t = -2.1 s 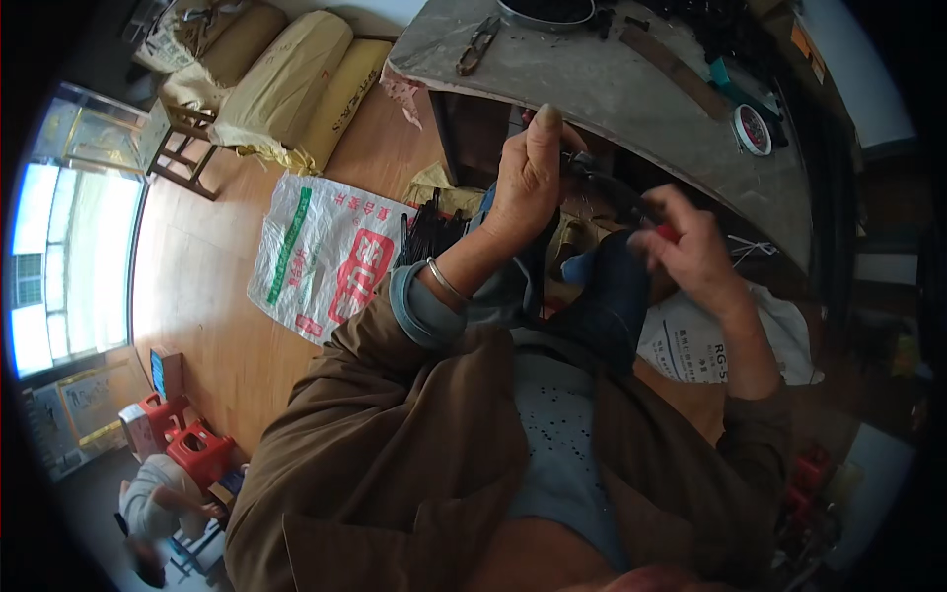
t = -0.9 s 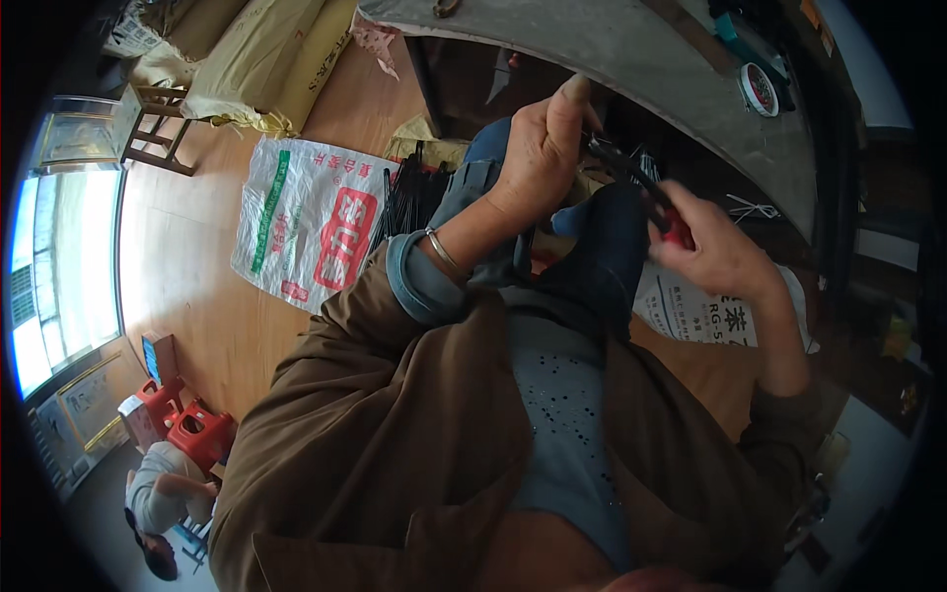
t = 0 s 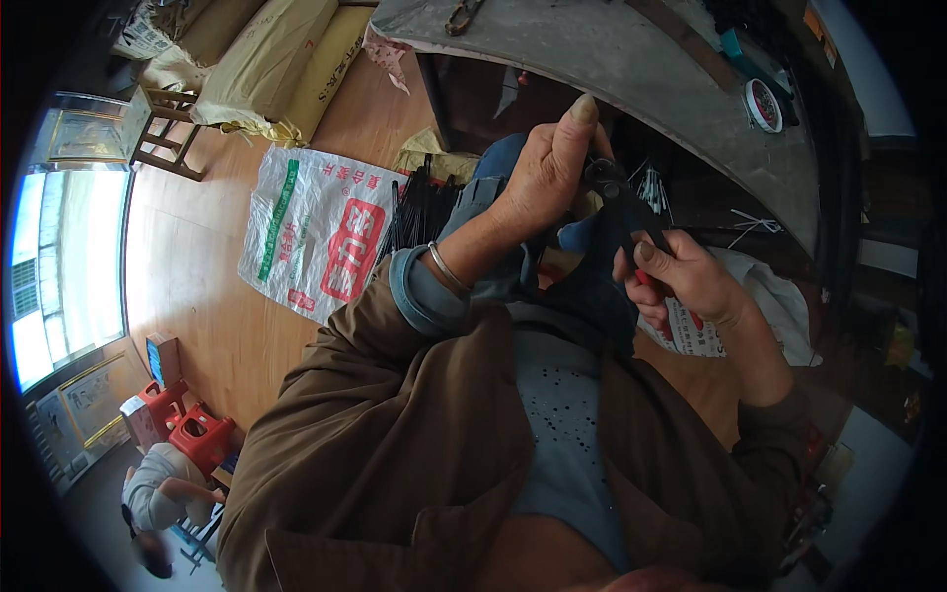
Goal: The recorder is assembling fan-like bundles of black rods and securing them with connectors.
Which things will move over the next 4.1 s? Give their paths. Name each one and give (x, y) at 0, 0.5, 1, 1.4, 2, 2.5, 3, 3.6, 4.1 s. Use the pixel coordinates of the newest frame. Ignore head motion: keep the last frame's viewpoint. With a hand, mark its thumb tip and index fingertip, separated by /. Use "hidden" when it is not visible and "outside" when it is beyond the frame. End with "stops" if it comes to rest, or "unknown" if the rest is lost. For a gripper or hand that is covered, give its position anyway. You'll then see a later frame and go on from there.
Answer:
red-handled pincers: (633, 229) (628, 191) (757, 80) (771, 78) (761, 81) (777, 83) (698, 110) (580, 83) (585, 104)
bundle of black rods: (586, 170) (539, 127) (547, 127) (560, 126) (564, 139) (575, 143) (572, 151) (554, 158) (521, 171)
left hand: (583, 96)/(605, 170) (523, 74)/(569, 131) (530, 73)/(573, 133) (546, 71)/(585, 133) (551, 81)/(589, 145) (564, 87)/(597, 146) (567, 104)/(605, 107) (542, 120)/(558, 86) (492, 97)/(545, 93)
right hand: (636, 246)/(623, 274) (654, 198)/(660, 195) (762, 102)/(769, 106) (770, 93)/(775, 99) (765, 106)/(770, 111) (773, 98)/(776, 101) (686, 88)/(674, 103) (564, 86)/(576, 91) (548, 103)/(542, 116)

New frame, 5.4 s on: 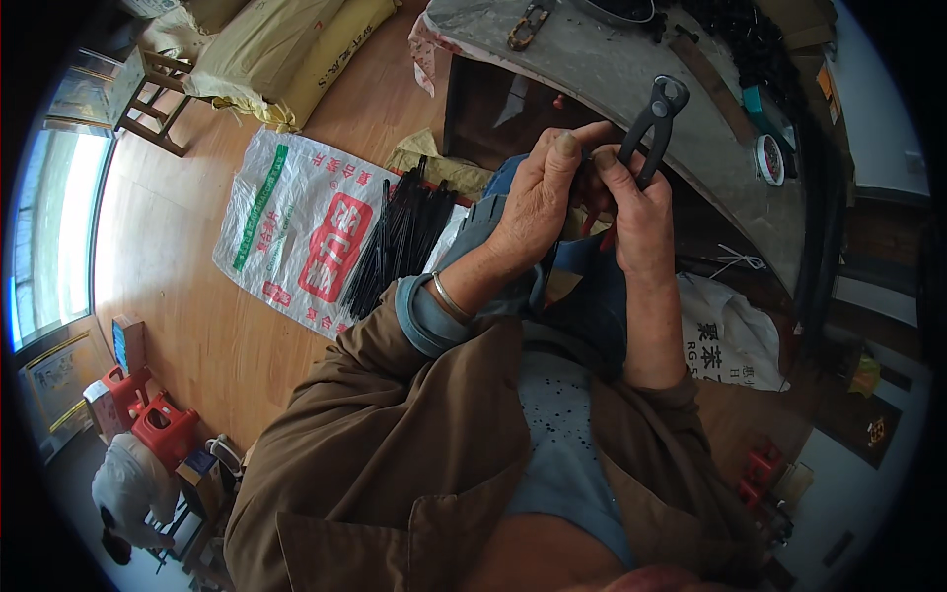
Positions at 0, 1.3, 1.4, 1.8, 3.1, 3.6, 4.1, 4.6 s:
red-handled pincers: (639, 155) (665, 268) (666, 269) (645, 215) (707, 115) (730, 146) stops
bundle of black rods: (570, 207) (606, 187) (606, 188) (611, 191) hidden hidden hidden hidden
left hand: (564, 133)/(602, 133) (611, 117)/(622, 184) (612, 117)/(621, 185) (615, 128)/(627, 194) unknown
right hand: (604, 151)/(590, 158) (643, 265)/(623, 245) (642, 263)/(624, 246) (635, 243)/(631, 240) (701, 116)/(722, 107) (742, 149)/(752, 143) (802, 222)/(807, 231) (823, 222)/(825, 228)

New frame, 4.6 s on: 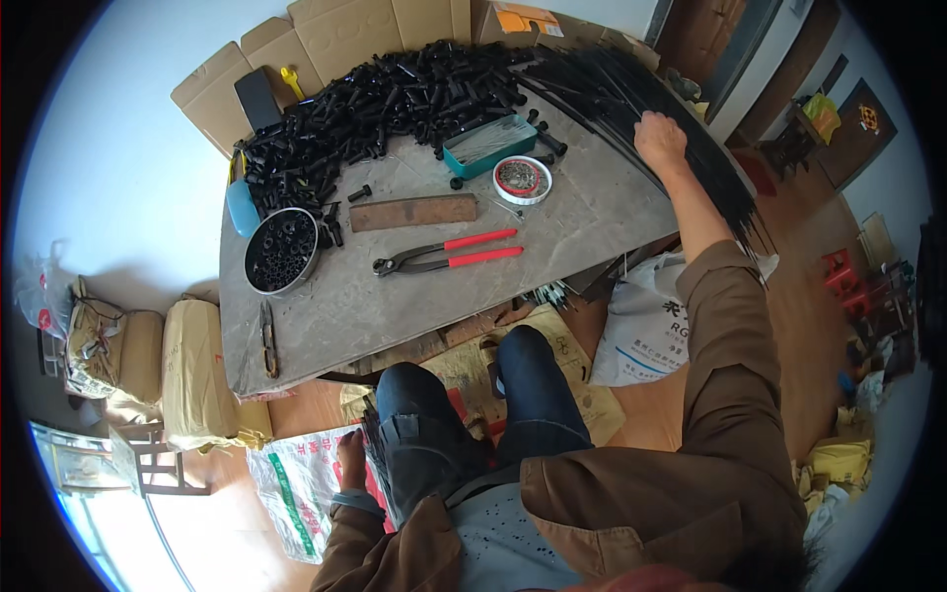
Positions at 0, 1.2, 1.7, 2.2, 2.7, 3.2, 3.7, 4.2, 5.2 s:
red-handled pincers: (447, 253) (447, 253) (447, 253) (447, 253) (447, 253) (447, 253) (447, 253) (447, 253) (498, 246)
bundle of black rods: (629, 126) outside (374, 128) (271, 244) (425, 210) (313, 201) (298, 205) (320, 222) (348, 252)
left hand: (357, 431)/(358, 431) (428, 380)/(440, 361) (414, 79)/(460, 99) (264, 118)/(295, 139) (410, 87)/(416, 129) (251, 58)/(299, 99) (252, 140)/(303, 137) (258, 132)/(312, 128) (358, 218)/(384, 190)
right hand: (640, 126)/(648, 126) (678, 23)/(694, 36) (504, 221)/(496, 236) (604, 149)/(609, 147) (459, 112)/(463, 119) (330, 251)/(336, 260) (312, 257)/(317, 269) (338, 293)/(334, 276) (526, 249)/(523, 224)

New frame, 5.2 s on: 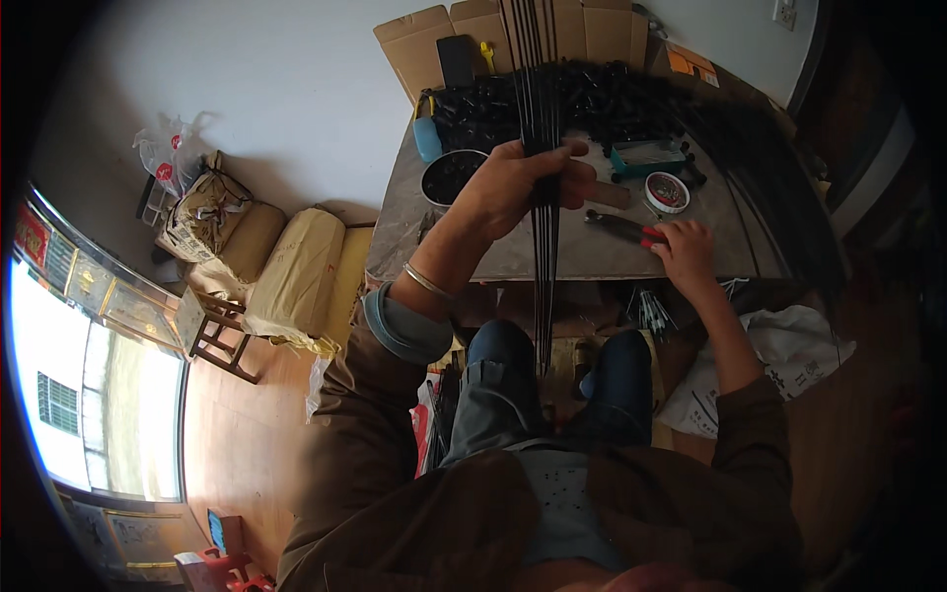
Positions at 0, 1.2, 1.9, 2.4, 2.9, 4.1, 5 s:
red-handled pincers: (636, 232) (664, 231) stops
bundle of black rods: (543, 178) (582, 205) (593, 224) (576, 216) (583, 210) (580, 215) (581, 218)
left hand: (562, 154)/(579, 147) (594, 250)/(602, 238) (575, 251)/(576, 173) (597, 191)/(611, 184) (609, 190)/(622, 176) (598, 177)/(610, 164) (603, 179)/(615, 167)
right hand: (655, 246)/(658, 225) (574, 140)/(549, 140) (577, 209)/(563, 214) (574, 226)/(558, 207) (635, 153)/(634, 149) (644, 168)/(625, 154) (643, 155)/(629, 143)

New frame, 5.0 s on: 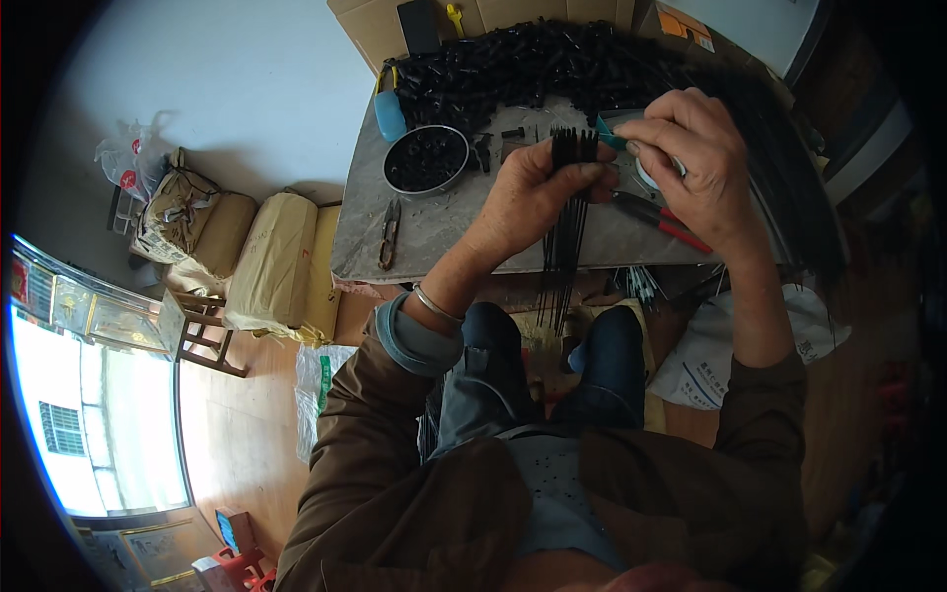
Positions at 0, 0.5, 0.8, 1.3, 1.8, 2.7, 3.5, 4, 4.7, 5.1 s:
bundle of black rods: (567, 215) (566, 215) (570, 219) (581, 222) (578, 219) (576, 215) (579, 221) (587, 220) stops
left hand: (593, 168)/(607, 153) (591, 168)/(607, 151) (602, 175)/(618, 159) (614, 180)/(631, 171) (610, 184)/(620, 170) (598, 208)/(598, 177) (601, 207)/(607, 179) (608, 214)/(612, 185) (625, 207)/(634, 196) (632, 200)/(643, 184)
right hand: (644, 142)/(628, 128) (623, 156)/(612, 142) (638, 152)/(622, 138) (636, 159)/(622, 145) (641, 143)/(624, 132) (600, 159)/(593, 146) (613, 150)/(599, 137) (610, 158)/(598, 142) (609, 154)/(604, 136) (597, 160)/(580, 124)

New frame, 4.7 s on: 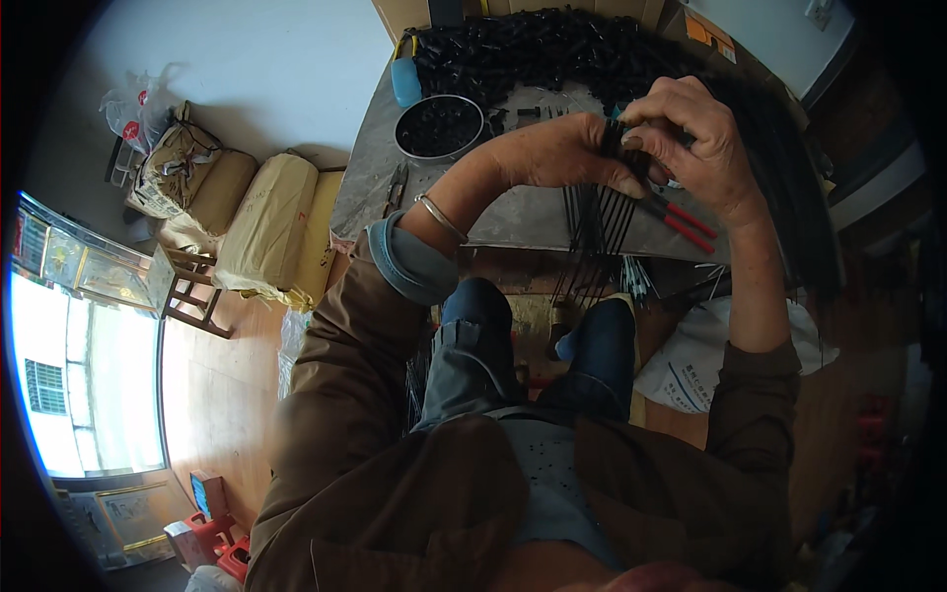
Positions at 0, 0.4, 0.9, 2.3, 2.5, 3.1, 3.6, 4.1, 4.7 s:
bundle of black rods: (605, 200) (601, 198) (592, 188) (578, 193) (578, 195) (582, 211) stops
thin metal wire: hidden hidden hidden hidden (635, 118) (582, 111) stops
left hand: (639, 192)/(647, 183) (646, 187)/(657, 173) (618, 225)/(612, 180) (578, 265)/(570, 190) (577, 264)/(570, 190) (584, 265)/(579, 193) stops
right hand: (630, 138)/(627, 119) (618, 142)/(606, 104) (605, 115)/(609, 111) (650, 116)/(651, 114) (647, 118)/(650, 115) (604, 128)/(600, 121) stops

